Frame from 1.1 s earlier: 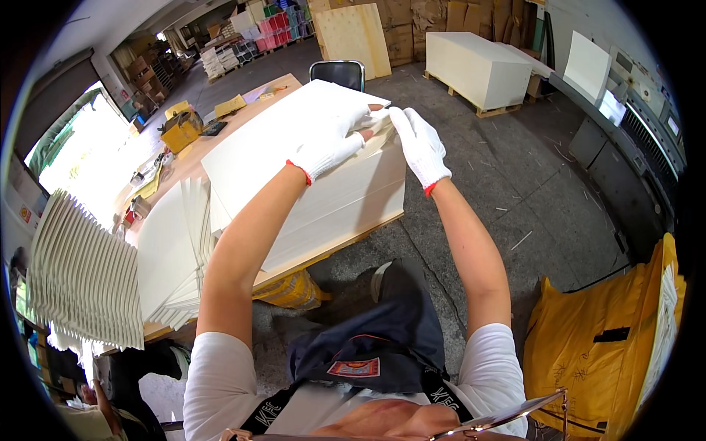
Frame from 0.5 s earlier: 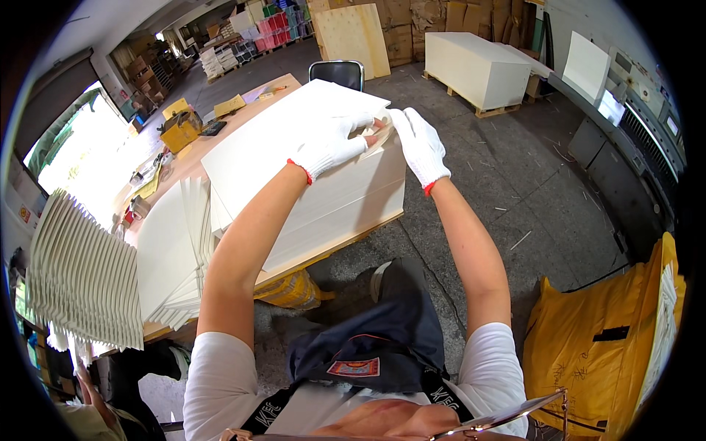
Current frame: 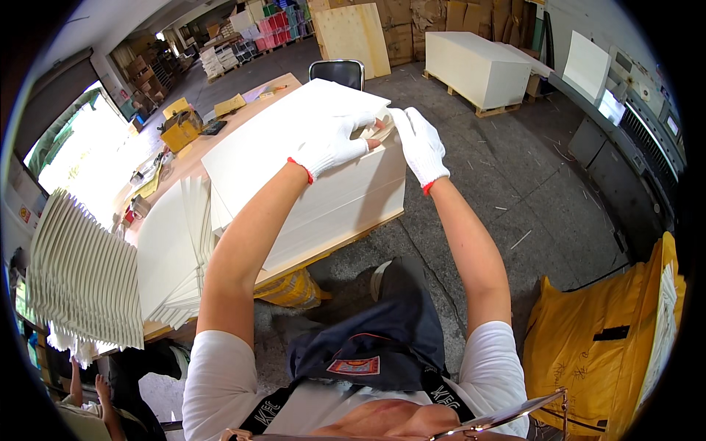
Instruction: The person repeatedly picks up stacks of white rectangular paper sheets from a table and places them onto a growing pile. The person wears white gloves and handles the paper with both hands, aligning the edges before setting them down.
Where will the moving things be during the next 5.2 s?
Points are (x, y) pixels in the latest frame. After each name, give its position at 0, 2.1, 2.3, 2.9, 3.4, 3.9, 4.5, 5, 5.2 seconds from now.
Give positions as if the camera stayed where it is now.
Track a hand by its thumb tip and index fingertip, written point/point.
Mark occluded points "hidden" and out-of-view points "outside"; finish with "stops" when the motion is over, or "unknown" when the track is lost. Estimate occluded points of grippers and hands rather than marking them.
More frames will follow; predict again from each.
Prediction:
left hand: (377, 143)/(378, 128) (368, 136)/(374, 119) (368, 136)/(376, 120) (375, 143)/(376, 128) (376, 142)/(376, 128) (372, 139)/(376, 127) (369, 132)/(378, 121) (377, 146)/(383, 130) (370, 141)/(387, 114)
right hand: (397, 111)/(400, 125) (389, 137)/(406, 133) (385, 121)/(398, 124) (399, 112)/(402, 125) (398, 114)/(402, 125) (398, 114)/(403, 127) (398, 114)/(403, 128) (399, 115)/(403, 127) (413, 105)/(417, 112)

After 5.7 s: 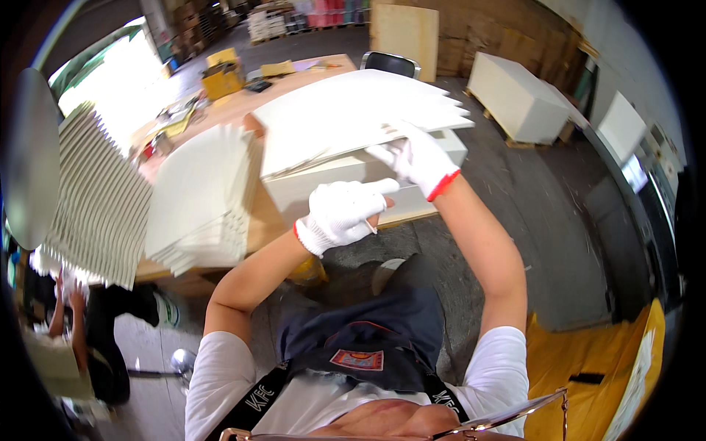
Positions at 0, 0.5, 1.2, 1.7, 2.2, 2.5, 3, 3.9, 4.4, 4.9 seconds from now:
batch of white paper sheets: (347, 114) (361, 143) (197, 129) (184, 184) (185, 181) (198, 183) stops
left hand: (373, 206)/(384, 204) (303, 190)/(327, 179) (177, 210)/(176, 199) (173, 220)/(179, 215) (166, 230)/(170, 222) (216, 253)/(200, 220) (265, 184)/(264, 149) (414, 137)/(414, 128) (429, 143)/(432, 128) (431, 136)/(435, 122)
right hand: (396, 118)/(386, 121) (445, 154)/(437, 154) (283, 125)/(279, 120) (210, 188)/(218, 196) (212, 185)/(214, 192) (302, 263)/(296, 263) (465, 161)/(476, 156) (443, 137)/(463, 143) (462, 115)/(455, 125) (459, 116)/(455, 131)

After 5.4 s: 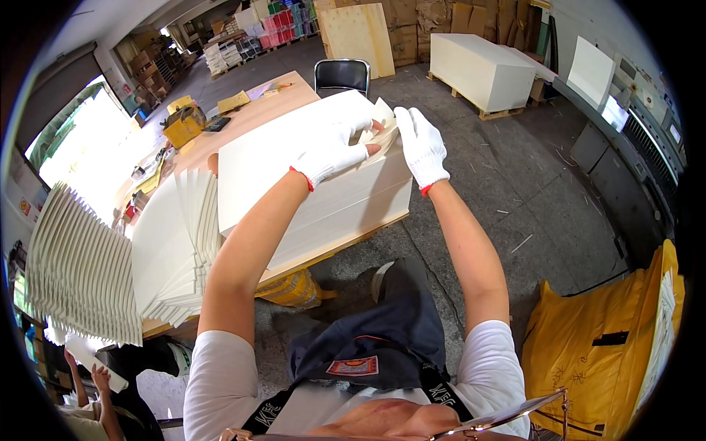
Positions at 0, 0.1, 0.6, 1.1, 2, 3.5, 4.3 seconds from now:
left hand: (377, 148)/(375, 131) (374, 142)/(376, 128) (372, 146)/(375, 135) (365, 134)/(376, 131) (380, 151)/(378, 135) stops
right hand: (400, 110)/(405, 124) (399, 110)/(404, 125) (399, 110)/(405, 125) (395, 129)/(412, 129) (403, 114)/(404, 133) stops

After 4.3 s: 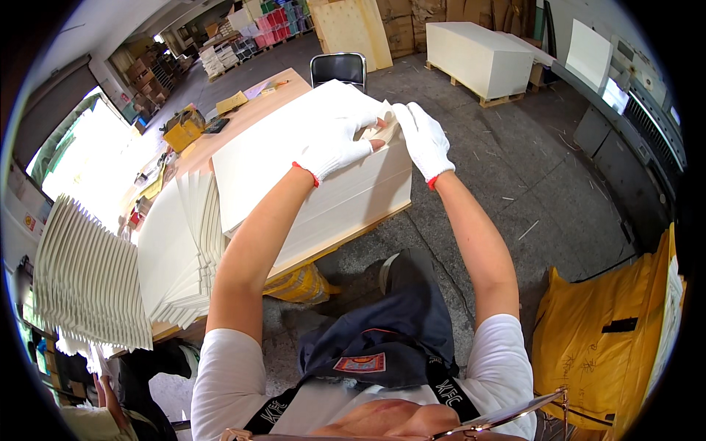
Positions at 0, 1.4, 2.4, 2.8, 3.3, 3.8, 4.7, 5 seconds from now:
right hand: (399, 107)/(402, 118) (394, 118)/(404, 126) (417, 110)/(429, 123) (398, 133)/(412, 137) (400, 109)/(403, 126) stops

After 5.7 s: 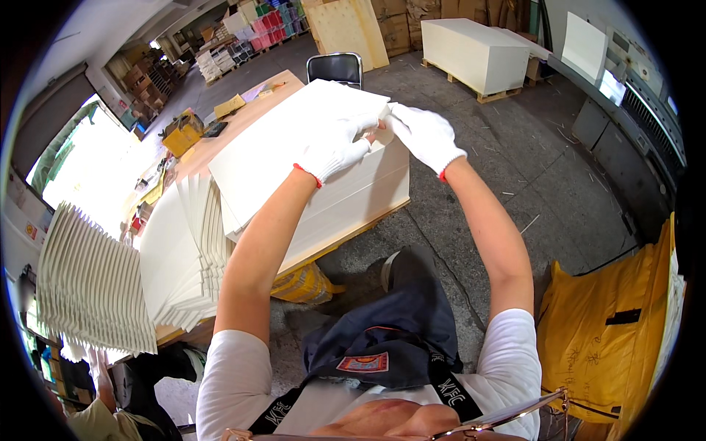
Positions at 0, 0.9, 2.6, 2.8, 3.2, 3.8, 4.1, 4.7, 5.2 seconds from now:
right hand: (390, 121)/(401, 122) (391, 132)/(412, 136) (396, 113)/(400, 124) (397, 112)/(400, 124) (397, 112)/(400, 124) (398, 112)/(400, 124) (397, 125)/(413, 132) (396, 115)/(399, 132) (398, 131)/(412, 136)

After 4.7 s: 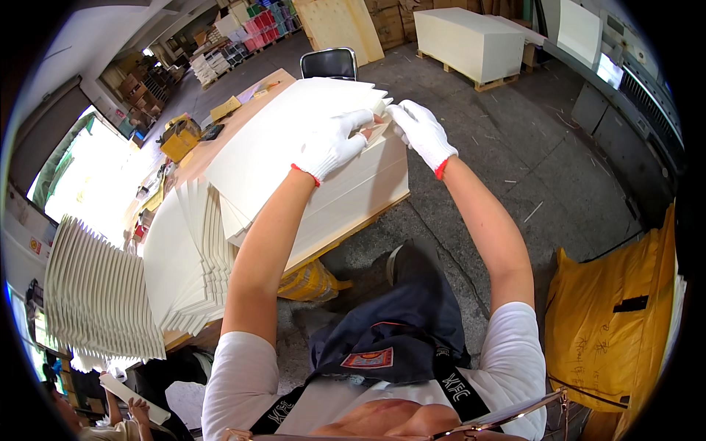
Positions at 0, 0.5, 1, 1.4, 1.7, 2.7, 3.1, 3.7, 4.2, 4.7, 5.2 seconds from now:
batch of white paper sheets: (285, 137) (283, 137) (284, 137) (283, 139) (274, 148) (345, 207) (193, 224) (169, 251) (170, 251) (178, 248) (178, 248)
left hand: (367, 135)/(375, 122) (367, 134)/(379, 120) (373, 139)/(375, 127) (365, 133)/(382, 117) (361, 140)/(364, 122) (274, 247)/(287, 230) (175, 296)/(166, 280) (164, 285)/(162, 280) (161, 288)/(161, 283) (206, 330)/(196, 308) (346, 131)/(351, 119)
right hand: (390, 107)/(394, 124) (394, 123)/(408, 127) (394, 113)/(399, 123) (401, 100)/(413, 104) (376, 101)/(365, 106) (438, 195)/(425, 195) (263, 163)/(261, 168) (186, 247)/(196, 243) (187, 246)/(196, 245) (358, 264)/(357, 272) (402, 115)/(416, 125)

